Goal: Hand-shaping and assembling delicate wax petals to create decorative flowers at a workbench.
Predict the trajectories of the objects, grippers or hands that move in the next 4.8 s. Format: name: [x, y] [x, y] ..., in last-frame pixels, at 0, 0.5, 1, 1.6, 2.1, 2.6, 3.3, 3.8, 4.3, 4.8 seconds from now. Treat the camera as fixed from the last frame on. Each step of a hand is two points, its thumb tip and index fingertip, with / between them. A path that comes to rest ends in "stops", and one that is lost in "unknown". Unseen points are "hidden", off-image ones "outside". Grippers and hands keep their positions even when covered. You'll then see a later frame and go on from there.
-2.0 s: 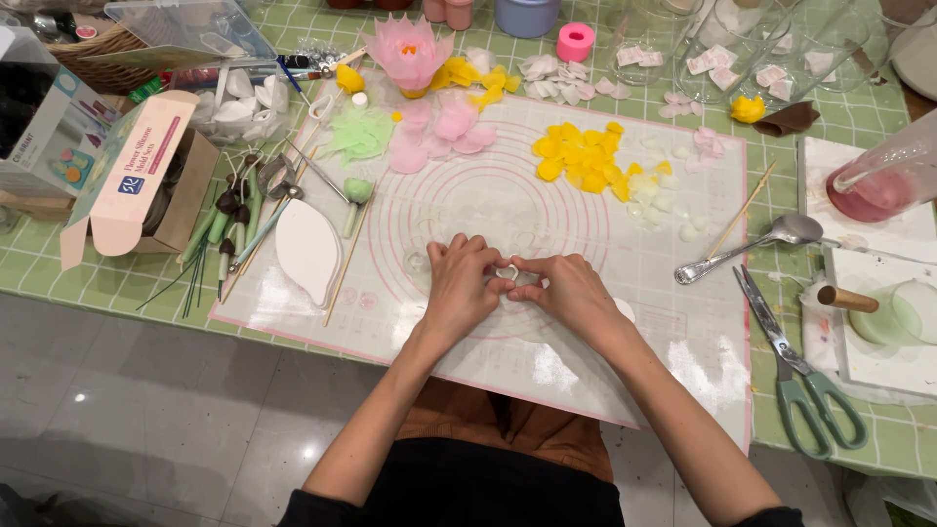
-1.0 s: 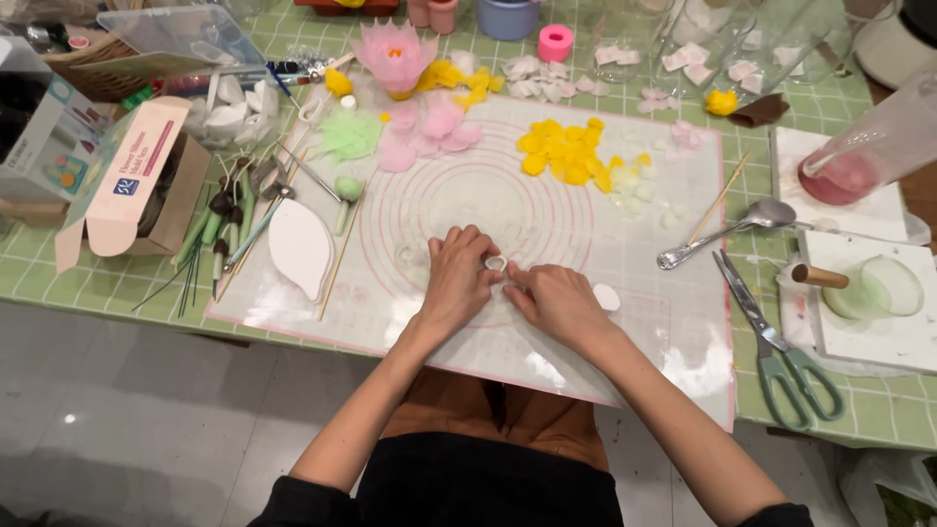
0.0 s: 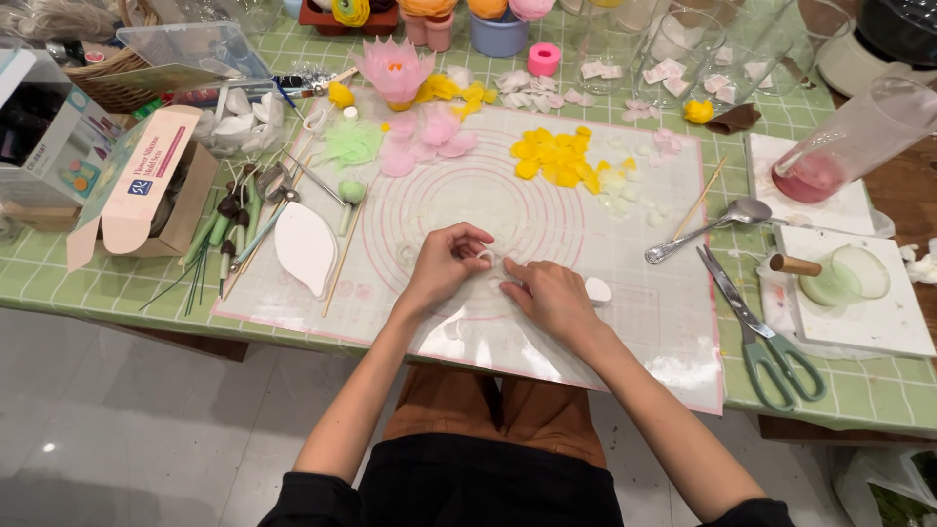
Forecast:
small white petal cutter: [485, 258] [535, 292] [590, 341] [589, 344] [588, 322] hidden hidden hidden [588, 295] [582, 313]
white petal mold bottom half: hidden hidden hidden [638, 361] hidden hidden [622, 317] stops
thin translucent wax petal: hidden hidden [590, 340] [590, 344] [602, 329] [614, 314] [623, 313] stops
left hand: [488, 265]/[490, 244] [531, 296]/[535, 282] [587, 337]/[589, 332] [584, 341]/[586, 335] [582, 321]/[587, 312] [604, 311]/[600, 306] [616, 317]/[605, 311] [615, 305]/[609, 300] [612, 305]/[612, 293] [617, 305]/[613, 301]
right hand: [504, 289]/[506, 268] [543, 309]/[541, 278] [598, 350]/[595, 325] [603, 345]/[596, 325] [624, 334]/[615, 339] [624, 323]/[612, 325] [640, 313]/[630, 282] [626, 319]/[617, 292] stops

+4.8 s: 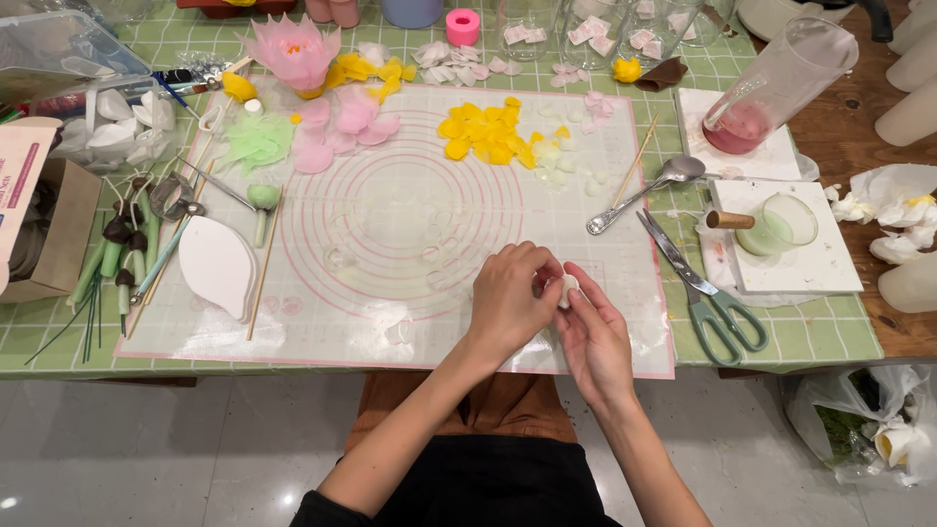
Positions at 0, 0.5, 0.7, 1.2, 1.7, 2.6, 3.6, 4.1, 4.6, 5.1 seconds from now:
small white petal cutter: [525, 295] [521, 315] stops
white petal mold top half: [538, 269] [538, 269] [540, 272] [564, 276] [567, 282] [560, 287] [574, 298] [577, 289] [571, 286] [560, 279]
white petal mold bottom half: [567, 290] [578, 289] [591, 287] [586, 283] hidden hidden hidden hidden hidden hidden
thin translucent wax petal: [567, 288] [578, 287] [591, 285] hidden hidden hidden hidden hidden hidden hidden
left hand: [559, 283]/[554, 279] [533, 273]/[538, 254] [534, 287]/[547, 258] [588, 303]/[564, 262] [610, 305]/[548, 274] [570, 316]/[570, 268] [586, 302]/[580, 281] [586, 293]/[587, 272] [575, 276]/[580, 272] [579, 274]/[585, 269]
right hand: [576, 292]/[563, 265] [594, 290]/[581, 266] [612, 288]/[597, 264] [612, 285]/[585, 261] [620, 287]/[575, 259] [593, 278]/[561, 258] [587, 296]/[571, 281] [594, 290]/[578, 274] [582, 286]/[571, 274] [588, 280]/[571, 262]

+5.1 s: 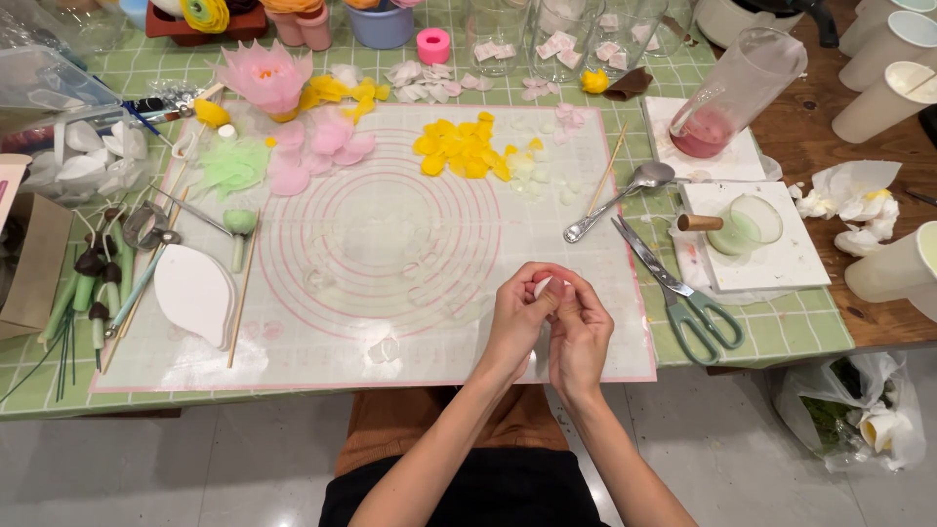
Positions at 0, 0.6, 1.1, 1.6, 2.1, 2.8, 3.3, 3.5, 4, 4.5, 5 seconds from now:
small white petal cutter: hidden hidden hidden hidden [504, 324] [426, 311] [367, 301] [387, 293] [395, 288] [399, 292] [401, 296]
white petal mold top half: [545, 285] [564, 278] [547, 258] [530, 269] [515, 280] stops
white petal mold bottom half: hidden hidden [575, 280] [590, 291] [586, 287] [582, 291] [548, 308] [474, 306] hidden hidden hidden
thin translucent wax petal: hidden hidden [575, 277] [587, 288] [574, 204] hidden hidden hidden hidden hidden hidden
left hand: [561, 280]/[567, 275] [579, 292]/[556, 240] [550, 277]/[543, 249] [569, 284]/[571, 267] [567, 208]/[563, 188] [512, 336]/[504, 324] [368, 315]/[359, 287] [386, 306]/[377, 279] [391, 297]/[388, 274] [398, 297]/[389, 280] [397, 300]/[393, 286]
right hand: [570, 286]/[553, 269] [589, 276]/[570, 255] [589, 282]/[576, 254] [602, 296]/[596, 273] [599, 294]/[593, 273] [599, 288]/[584, 269] [516, 302]/[510, 295] [442, 308]/[436, 293] [417, 299]/[398, 281] [418, 297]/[400, 284] [417, 306]/[416, 300]

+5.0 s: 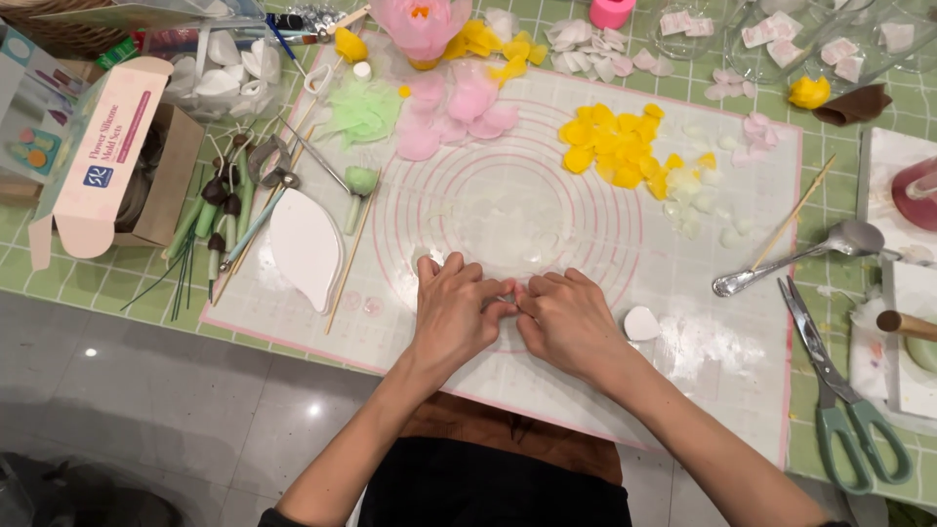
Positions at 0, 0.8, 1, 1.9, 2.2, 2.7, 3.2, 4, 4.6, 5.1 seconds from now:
small white petal cutter: [508, 297] [509, 291] [505, 291] [504, 288] [505, 285] [516, 292] [515, 284] [508, 299] [574, 341] [635, 379]
white petal mold bottom half: hidden hidden hidden hidden hidden hidden [568, 314] [581, 332] [591, 348] hidden
left hand: [509, 309]/[508, 292] [497, 317]/[501, 282] [494, 325]/[502, 287] [509, 339]/[515, 309] [499, 331]/[509, 311] [493, 321]/[504, 304] [521, 303]/[511, 290] [512, 318]/[507, 296] [513, 310]/[522, 289] [634, 388]/[634, 375]
right hand: [528, 319]/[527, 311] [524, 323]/[521, 301] [530, 323]/[521, 300] [528, 320]/[528, 309] [530, 321]/[528, 305] [539, 320]/[537, 313] [548, 314]/[530, 287] [543, 325]/[525, 296] [552, 337]/[555, 289] [651, 392]/[644, 366]

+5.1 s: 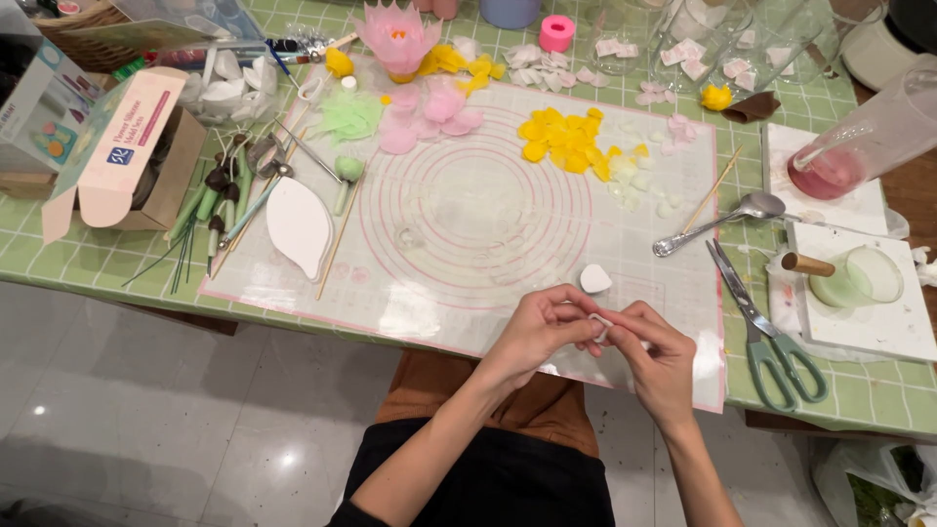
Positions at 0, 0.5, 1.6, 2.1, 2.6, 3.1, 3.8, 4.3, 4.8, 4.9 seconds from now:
small white petal cutter: [599, 328] [638, 332] [627, 321] hidden hidden hidden hidden hidden hidden hidden
white petal mold top half: [594, 278] [594, 278] [594, 278] [594, 278] [594, 278] hidden hidden [602, 281] [657, 306] [658, 308]
white petal mold bottom half: hidden hidden hidden [660, 343] [640, 315] [630, 312] [629, 315] [657, 312] stops
thin translucent wax petal: [599, 328] [638, 332] hidden hidden [644, 309] [632, 310] [633, 312] [657, 310] hidden hidden
left hand: [596, 324]/[596, 316] [637, 329]/[636, 320] [618, 319]/[632, 307] [584, 301]/[605, 283] [634, 308]/[629, 303] [632, 308]/[618, 302] [628, 304]/[628, 298] [598, 279]/[603, 262] [655, 308]/[665, 292] [655, 310]/[664, 293]
right hand: [611, 330]/[604, 307] [647, 335]/[643, 313] [654, 328]/[644, 323] [663, 316]/[650, 311] [666, 307]/[634, 285] [653, 306]/[625, 286] [652, 311]/[624, 292] [685, 313]/[651, 296] stops

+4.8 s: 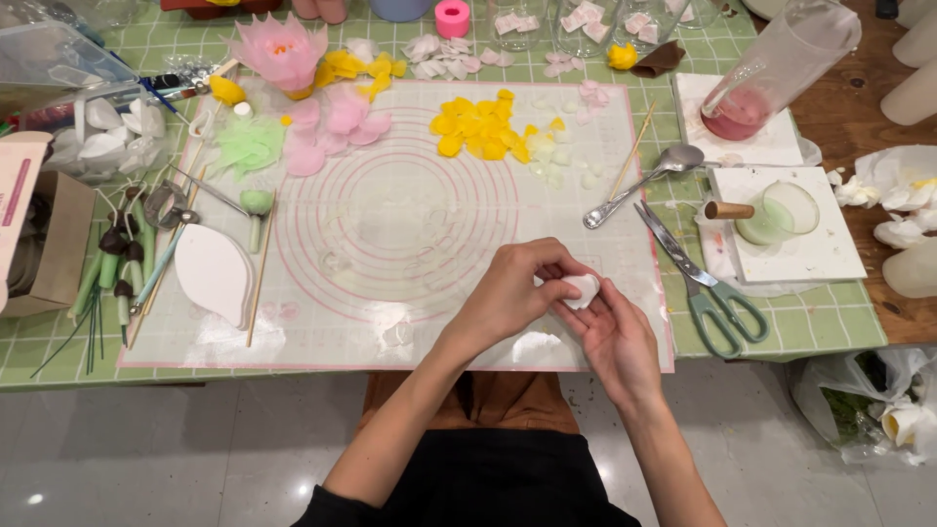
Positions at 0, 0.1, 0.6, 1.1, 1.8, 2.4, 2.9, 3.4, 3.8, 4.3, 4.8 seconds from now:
white petal mold top half: [578, 288] [580, 290] [590, 289] [600, 306] [589, 308] [580, 290] [583, 271] [564, 265] [552, 262] stops
white petal mold bottom half: [584, 299] [584, 299] hidden hidden hidden hidden [593, 280] [598, 277] [608, 272] [629, 280] [632, 293]
thin translucent wax petal: hidden hidden hidden hidden hidden hidden hidden [597, 274] [579, 217] hidden hidden
left hand: [576, 292]/[582, 273] [577, 293]/[582, 274] [585, 298]/[592, 278] [618, 322]/[614, 284] [574, 289]/[592, 287] [594, 292]/[588, 268] [580, 267]/[579, 251] [581, 257]/[583, 253] [572, 215]/[575, 209] [530, 215]/[532, 201] [527, 284]/[539, 260]
right hand: [611, 283]/[577, 274] [614, 283]/[582, 278] [599, 294]/[580, 270] [604, 312]/[598, 292] [584, 309]/[578, 295] [601, 285]/[579, 272] [609, 279]/[588, 257] [616, 280]/[601, 262] [625, 275]/[609, 258] [654, 279]/[626, 261] [656, 285]/[626, 268]

